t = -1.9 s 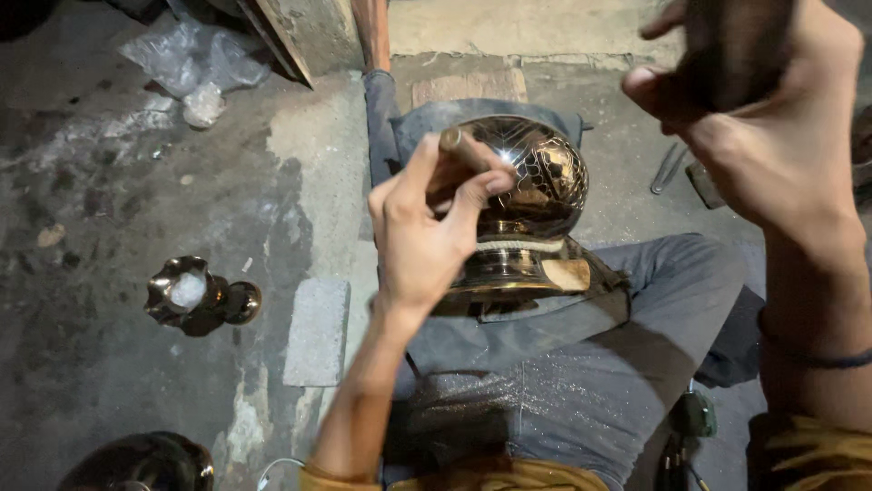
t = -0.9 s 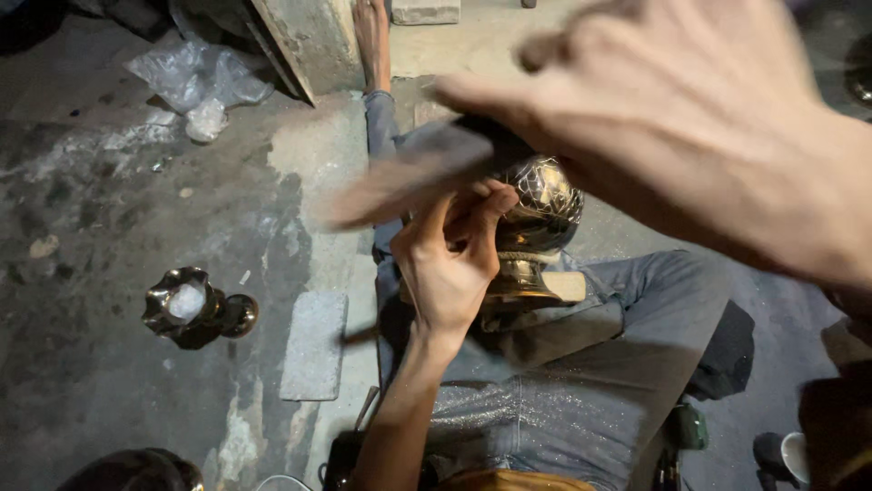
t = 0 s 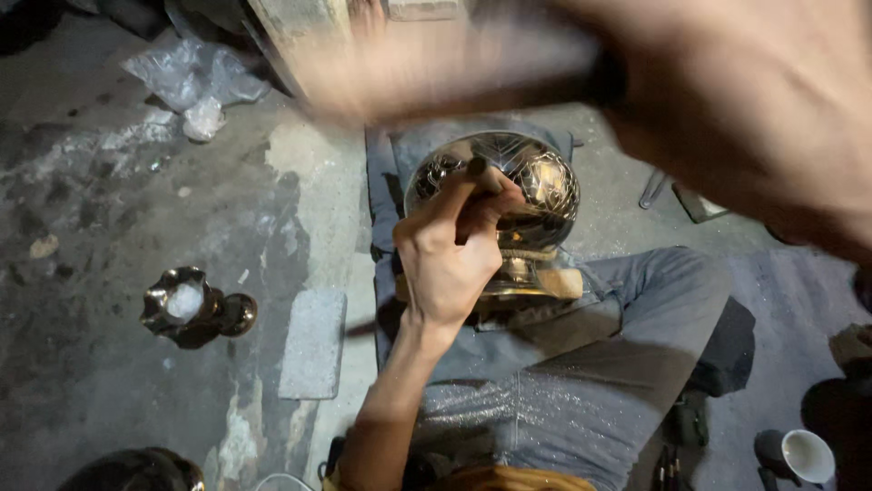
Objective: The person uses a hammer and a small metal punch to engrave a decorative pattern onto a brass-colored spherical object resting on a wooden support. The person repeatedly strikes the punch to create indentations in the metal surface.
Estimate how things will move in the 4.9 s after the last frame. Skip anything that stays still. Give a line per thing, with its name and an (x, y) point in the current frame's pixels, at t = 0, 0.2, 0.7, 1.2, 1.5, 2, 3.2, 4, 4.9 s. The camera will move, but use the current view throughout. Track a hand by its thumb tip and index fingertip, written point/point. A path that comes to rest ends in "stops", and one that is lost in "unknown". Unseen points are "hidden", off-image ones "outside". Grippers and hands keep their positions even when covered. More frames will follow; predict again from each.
flat wooden mallet stick: (456, 68) (506, 52) (631, 126) (826, 209) (833, 157) (650, 36) (397, 190) (436, 238) (687, 212)
small metal punch: (485, 176) (499, 173) (554, 168) (550, 173) (492, 151) (504, 159) hidden hidden (525, 172)
left hand: (492, 192)/(496, 179) (501, 187)/(509, 173) (534, 191)/(557, 151) (534, 189)/(586, 163) (492, 181)/(498, 153) (501, 187)/(507, 154) (491, 218)/(484, 201) (477, 242)/(464, 228) (525, 191)/(551, 158)
right hand: (596, 90)/(510, 65) (584, 74)/(531, 34) (697, 172)/(658, 92) (731, 203)/(739, 181) (738, 146)/(748, 113) (670, 67)/(666, 27) (525, 150)/(483, 74) (586, 144)/(452, 135) (634, 240)/(655, 209)

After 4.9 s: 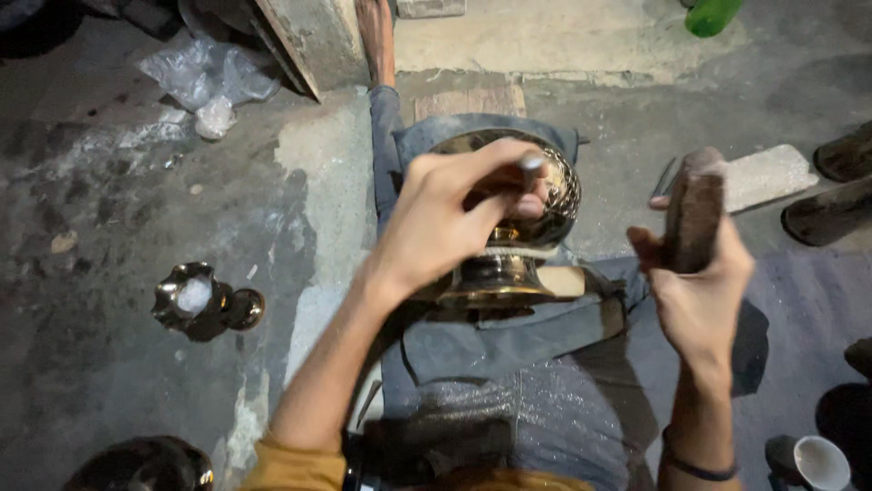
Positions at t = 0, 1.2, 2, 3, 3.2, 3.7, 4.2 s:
flat wooden mallet stick: (695, 211) (710, 269) (584, 141) (673, 190) (692, 223) (766, 248) (794, 83)
small metal punch: (526, 170) (504, 164) (514, 187) (583, 209) (594, 227) (487, 171) (505, 167)
left hand: (525, 190)/(552, 156) (503, 190)/(512, 152) (503, 205)/(513, 186) (541, 205)/(591, 191) (548, 223)/(604, 209) (496, 189)/(507, 159) (483, 193)/(508, 151)
right hand: (640, 239)/(662, 208) (655, 276)/(680, 254) (674, 156)/(692, 103) (705, 210)/(726, 161) (679, 227)/(697, 221) (673, 258)/(735, 227) (678, 139)/(695, 50)

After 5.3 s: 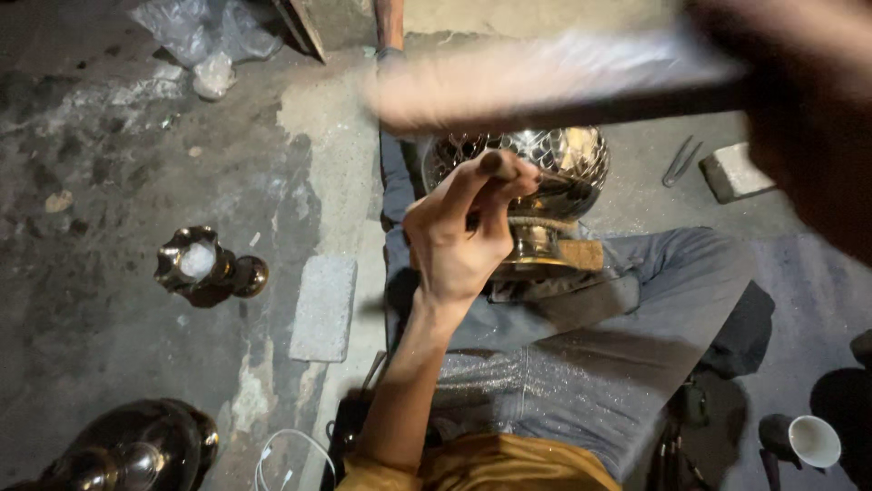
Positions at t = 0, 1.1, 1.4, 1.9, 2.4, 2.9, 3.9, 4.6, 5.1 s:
flat wooden mallet stick: (572, 85) (864, 167) (749, 175) (751, 250) (797, 203) (808, 67) outside (501, 79) (421, 161)
small metal punch: (499, 168) (562, 177) (595, 186) (614, 219) (552, 119) (583, 116) (549, 106) (484, 144) (527, 128)
left hand: (515, 173)/(518, 155) (531, 187)/(564, 165) (547, 186)/(595, 170) (557, 190)/(634, 204) (524, 138)/(563, 101) (564, 150)/(595, 92) (518, 139)/(552, 102) (490, 154)/(488, 147) (479, 166)/(466, 165)
right hand: (661, 89)/(626, 35) (776, 162)/(772, 118) (764, 195)/(789, 187) (708, 243)/(722, 214) (705, 233)/(738, 235) (765, 106)/(793, 50) (708, 76)/outside (626, 22)/outside (619, 84)/(520, 21)

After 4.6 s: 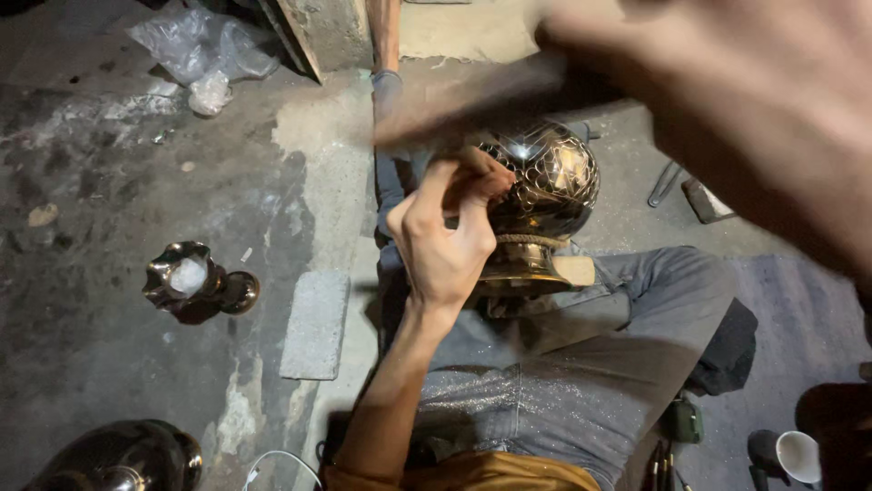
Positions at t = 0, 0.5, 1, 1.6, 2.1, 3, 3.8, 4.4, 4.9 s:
flat wooden mallet stick: (497, 102) (420, 179) (756, 66) (780, 166) (663, 170) (557, 65) (801, 93) (796, 176) (773, 144)
small metal punch: (480, 164) (521, 149) (566, 133) (579, 160) (587, 187) (500, 167) (537, 158) (586, 155) (598, 175)
left hand: (485, 173)/(483, 166) (474, 185)/(461, 184) (537, 165)/(562, 126) (544, 186)/(582, 146) (540, 191)/(599, 162) (499, 179)/(514, 165) (521, 182)/(539, 141) (560, 183)/(582, 136) (555, 192)/(591, 162)
right hand: (615, 53)/(564, 22) (610, 110)/(517, 50) (703, 116)/(751, 51) (727, 167)/(722, 131) (696, 193)/(728, 135) (676, 128)/(648, 63) (732, 164)/(742, 107) (730, 164)/(743, 108) (724, 184)/(752, 132)

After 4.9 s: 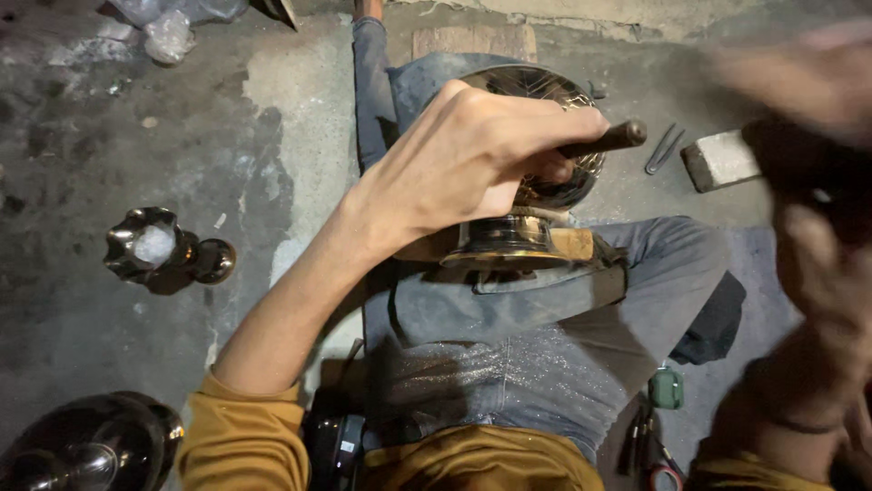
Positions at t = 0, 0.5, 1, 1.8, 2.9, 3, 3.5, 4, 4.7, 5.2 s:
flat wooden mallet stick: (797, 109) (816, 196) (677, 237) (786, 117) (675, 117) (746, 74) (539, 172) (725, 175) (739, 281) (719, 259)
small metal punch: (602, 140) (614, 171) (614, 209) (586, 143) (547, 142) (547, 146) (461, 134) (368, 122) (603, 153) (604, 126)
left hand: (554, 159)/(596, 126) (545, 168)/(630, 147) (547, 163)/(616, 179) (536, 154)/(579, 126) (532, 173)/(548, 152) (509, 165)/(545, 141) (491, 190)/(474, 166) (408, 122)/(398, 118) (544, 163)/(621, 133) (552, 137)/(622, 118)
right hand: (737, 153)/(776, 95) (747, 181)/(798, 152) (665, 212)/(734, 196) (718, 156)/(751, 115) (723, 155)/(724, 82) (723, 150)/(722, 70) (654, 123)/(563, 53) (701, 206)/(706, 121) (676, 295)/(708, 282) (685, 263)/(729, 249)

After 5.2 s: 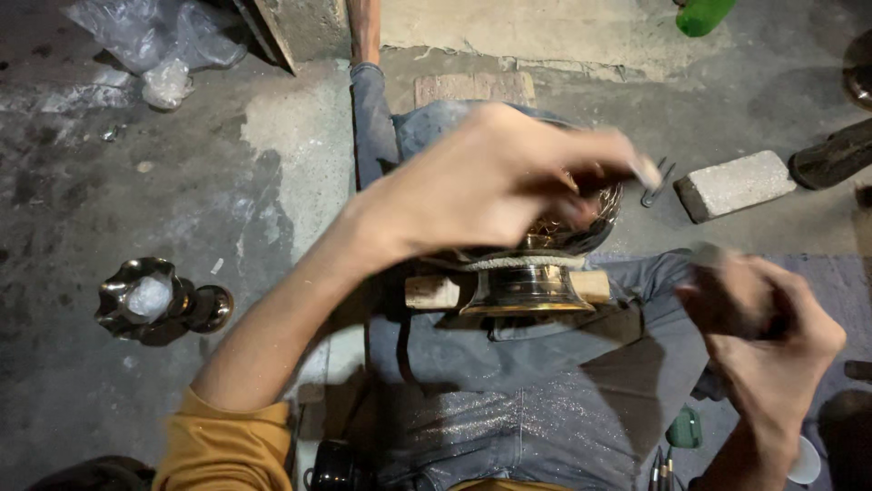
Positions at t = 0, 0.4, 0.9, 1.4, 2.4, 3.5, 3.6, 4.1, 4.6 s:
flat wooden mallet stick: (729, 293) (715, 312) (719, 290) (824, 252) (745, 248) (817, 241) (715, 236) (680, 245) (722, 267)
small metal punch: (620, 173) (411, 135) (565, 181) (645, 208) (633, 241) (601, 240) (600, 236) (574, 218) (462, 176)
left hand: (567, 183)/(640, 167) (446, 154)/(440, 151) (551, 193)/(590, 168) (558, 200)/(678, 184) (548, 223)/(646, 217) (525, 229)/(606, 217) (531, 226)/(602, 217) (520, 199)/(567, 200) (490, 186)/(476, 179)
right hand: (695, 298)/(738, 284) (658, 321)/(677, 304) (677, 314)/(690, 302) (765, 275)/(789, 262) (739, 243)/(758, 227) (723, 248)/(744, 201) (720, 231)/(757, 190) (728, 285)/(735, 199) (669, 295)/(692, 291)

